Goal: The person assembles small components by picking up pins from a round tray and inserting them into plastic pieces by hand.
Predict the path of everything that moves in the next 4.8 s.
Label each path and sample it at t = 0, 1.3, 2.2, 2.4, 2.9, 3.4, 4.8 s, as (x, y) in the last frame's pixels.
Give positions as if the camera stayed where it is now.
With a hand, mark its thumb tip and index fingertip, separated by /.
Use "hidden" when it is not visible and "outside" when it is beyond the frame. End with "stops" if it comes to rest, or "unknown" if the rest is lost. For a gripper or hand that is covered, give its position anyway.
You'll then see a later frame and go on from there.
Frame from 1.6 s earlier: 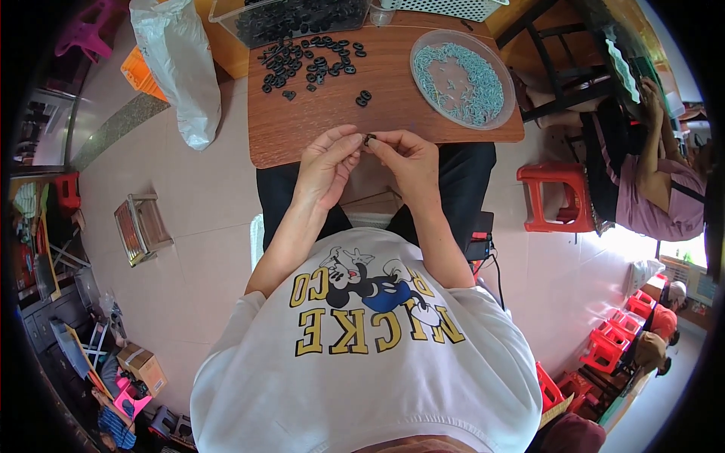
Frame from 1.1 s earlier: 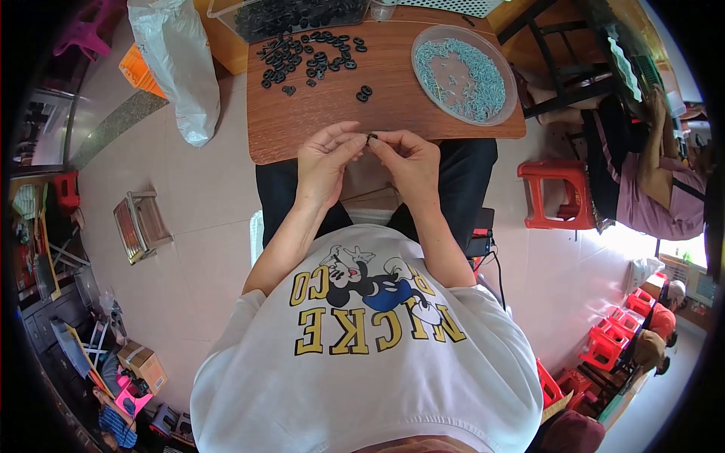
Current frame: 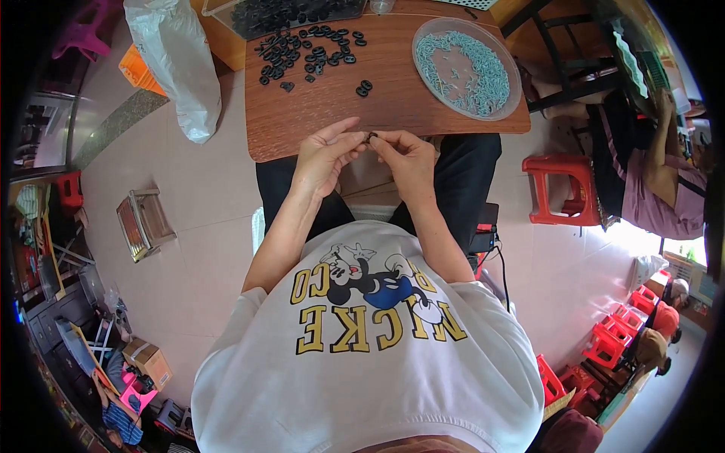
black oval plastic piece: (372, 136) (385, 127) (369, 135) (371, 134) (368, 134) (366, 132) (386, 144)
black oval plastic piece: (361, 92) (357, 110) (368, 129) (369, 128) (366, 131) (363, 129) (382, 142)
small metal pin: (367, 139) (379, 123) hidden hidden hidden hidden hidden
left hand: (356, 136)/(356, 121) (349, 114)/(352, 102) (361, 134)/(366, 117) (365, 134)/(368, 117) (366, 145)/(365, 122) (362, 146)/(364, 122) (380, 156)/(382, 134)
right hand: (376, 141)/(375, 136) (390, 129)/(388, 120) (379, 138)/(378, 126) (378, 139)/(380, 120) (374, 138)/(372, 118) (370, 141)/(371, 123) (389, 154)/(394, 133)

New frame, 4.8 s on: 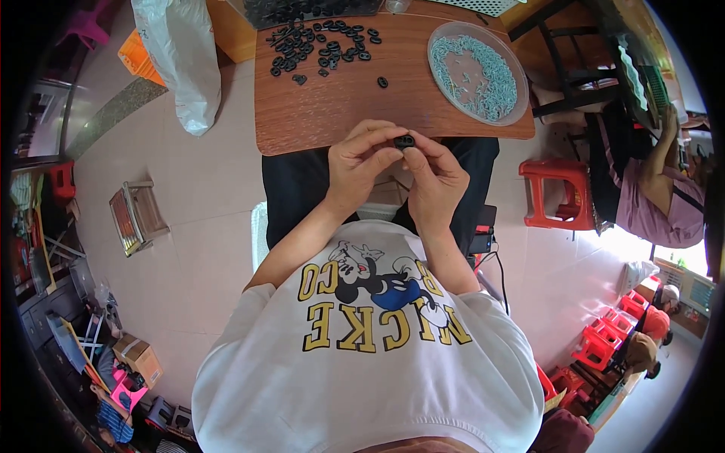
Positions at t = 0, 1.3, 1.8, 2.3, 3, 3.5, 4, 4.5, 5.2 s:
black oval plastic piece: (404, 143) (417, 29) hidden hidden hidden hidden hidden hidden hidden
black oval plastic piece: (404, 140) (417, 26) hidden hidden hidden hidden hidden hidden hidden
black oval plastic piece: hidden hidden hidden hidden (394, 164) (404, 157) (415, 149) (429, 140) (388, 114)
left hand: (398, 154)/(402, 133) (340, 117)/(349, 100) (315, 123)/(323, 113) (312, 155)/(319, 145) (463, 100)/(471, 94) (468, 82)/(462, 81) (463, 81)/(464, 78) (404, 96)/(411, 94) (368, 114)/(367, 99)
right hand: (407, 153)/(413, 132) (427, 35)/(428, 24) (342, 64)/(344, 55) (343, 86)/(345, 78) (402, 164)/(392, 160) (400, 156)/(393, 151) (401, 157)/(394, 152) (434, 143)/(428, 134) (394, 119)/(393, 110)

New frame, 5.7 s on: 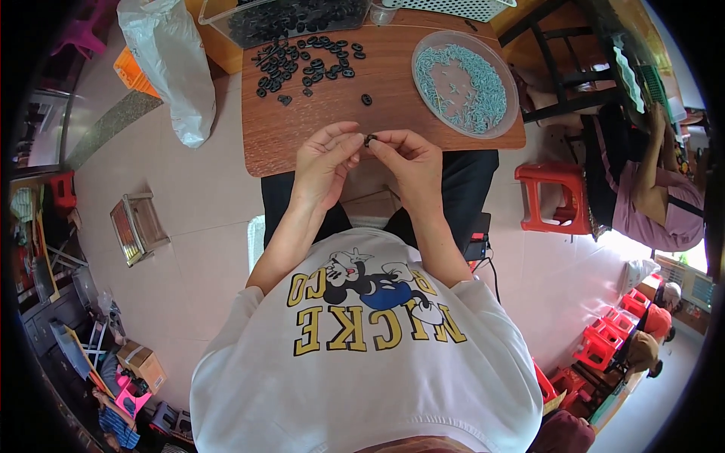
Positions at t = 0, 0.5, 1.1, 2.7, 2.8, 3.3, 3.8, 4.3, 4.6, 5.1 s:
black oval plastic piece: (366, 100) (366, 100) (366, 100) (359, 105) (358, 107) (356, 130) (365, 131) (369, 137) (370, 144) (365, 148)
black oval plastic piece: (369, 139) (371, 143) (367, 147) (394, 150) (393, 149) (373, 138) (369, 146) (368, 151) stops
small metal pin: (365, 142) (364, 145) (364, 149) (390, 147) (390, 145) (369, 133) (371, 140) (370, 145) hidden hidden
left hand: (353, 138)/(353, 125) (356, 144)/(352, 126) (354, 148)/(353, 128) (369, 103)/(366, 90) (369, 108)/(366, 95) (346, 131)/(354, 119) (353, 136)/(358, 126) (359, 142)/(361, 133) (363, 150)/(363, 138) (361, 162)/(361, 143)
right hand: (375, 144)/(375, 135) (375, 149)/(376, 142) (373, 153)/(374, 147) (398, 155)/(398, 146) (397, 154)/(397, 146) (381, 140)/(379, 131) (378, 148)/(377, 141) (376, 152)/(377, 146) (378, 153)/(380, 140) (373, 159)/(370, 139)

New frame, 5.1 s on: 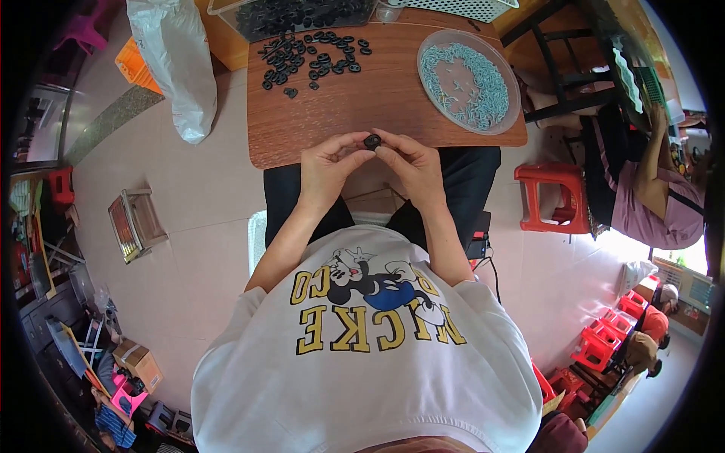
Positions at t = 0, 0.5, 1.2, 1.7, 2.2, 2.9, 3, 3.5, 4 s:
black oval plastic piece: (314, 85) (314, 85) (314, 85) hidden hidden (387, 166) stops
left hand: (367, 154)/(368, 135) (366, 155)/(368, 140) (323, 137)/(321, 117) (332, 139)/(336, 127) (333, 131)/(335, 124) (448, 85)/(446, 80) (449, 85)/(445, 80) (456, 76)/(455, 75) (452, 78)/(451, 76)
right hand: (380, 151)/(377, 132) (380, 153)/(378, 138) outside (316, 86)/(323, 80) (366, 139)/(370, 131) (395, 166)/(395, 163) stops

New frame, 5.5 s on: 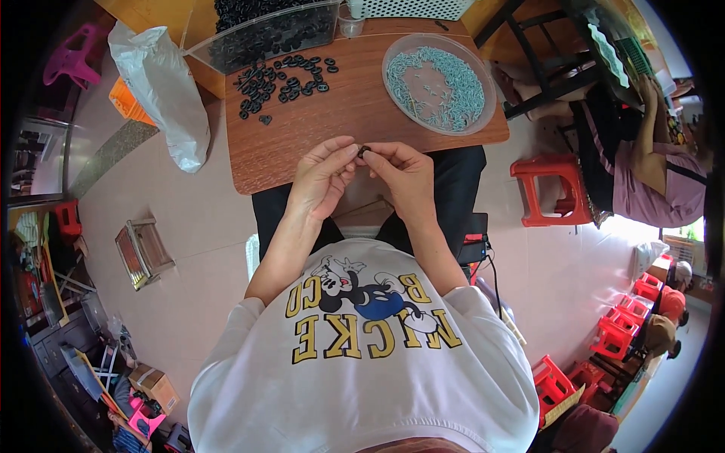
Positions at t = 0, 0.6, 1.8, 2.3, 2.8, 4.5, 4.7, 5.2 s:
black oval plastic piece: hidden hidden (322, 88) (324, 101) (322, 101) (355, 142) (353, 143) (349, 147)
left hand: (347, 150)/(349, 141) (356, 156)/(356, 145) (317, 91)/(320, 79) (319, 105)/(320, 94) (325, 106)/(326, 95) (348, 149)/(354, 136) (346, 151)/(350, 136) (344, 161)/(344, 144)
right hand: (369, 156)/(366, 146) (369, 161)/(368, 155) (373, 166)/(372, 161) (368, 165)/(365, 159) (364, 159)/(361, 154) (360, 154)/(360, 132) (358, 154)/(358, 134) (354, 158)/(352, 139)

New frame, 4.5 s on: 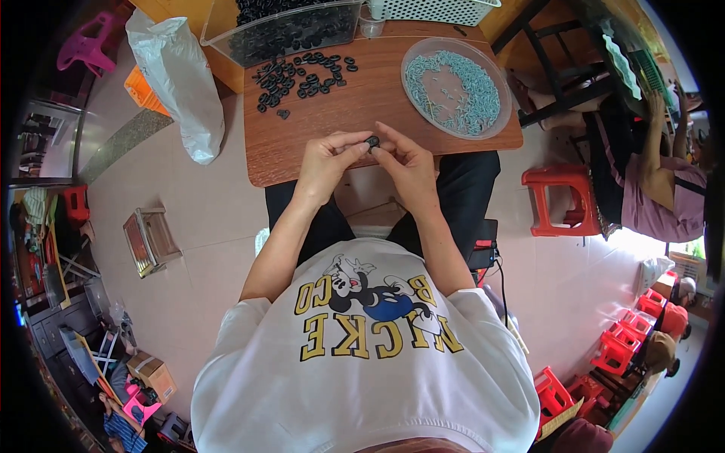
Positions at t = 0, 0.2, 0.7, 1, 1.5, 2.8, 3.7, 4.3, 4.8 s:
black oval plastic piece: (372, 146) (370, 146) (366, 148) (363, 151) (369, 107) hidden hidden hidden hidden
black oval plastic piece: (372, 140) (370, 141) (366, 145) (363, 149) (369, 104) hidden hidden hidden hidden
black oval plastic piece: hidden hidden hidden hidden hidden (341, 107) (338, 104) (399, 168) (404, 169)
black oval plastic piece: hidden hidden hidden hidden hidden (355, 88) (348, 95) (343, 99) (343, 99)
left hand: (364, 147)/(370, 134) (363, 149)/(367, 135) (360, 158)/(360, 141) (358, 158)/(357, 145) (321, 154)/(322, 136) (334, 156)/(335, 140) (333, 156)/(332, 141) (421, 107)/(417, 104) (437, 87)/(432, 84)
right hand: (376, 152)/(377, 131) (373, 153)/(374, 133) (370, 156)/(369, 137) (368, 158)/(366, 142) (378, 111)/(374, 95) (361, 83)/(361, 76) (339, 108)/(341, 103) (410, 170)/(408, 163) (413, 173)/(413, 163)

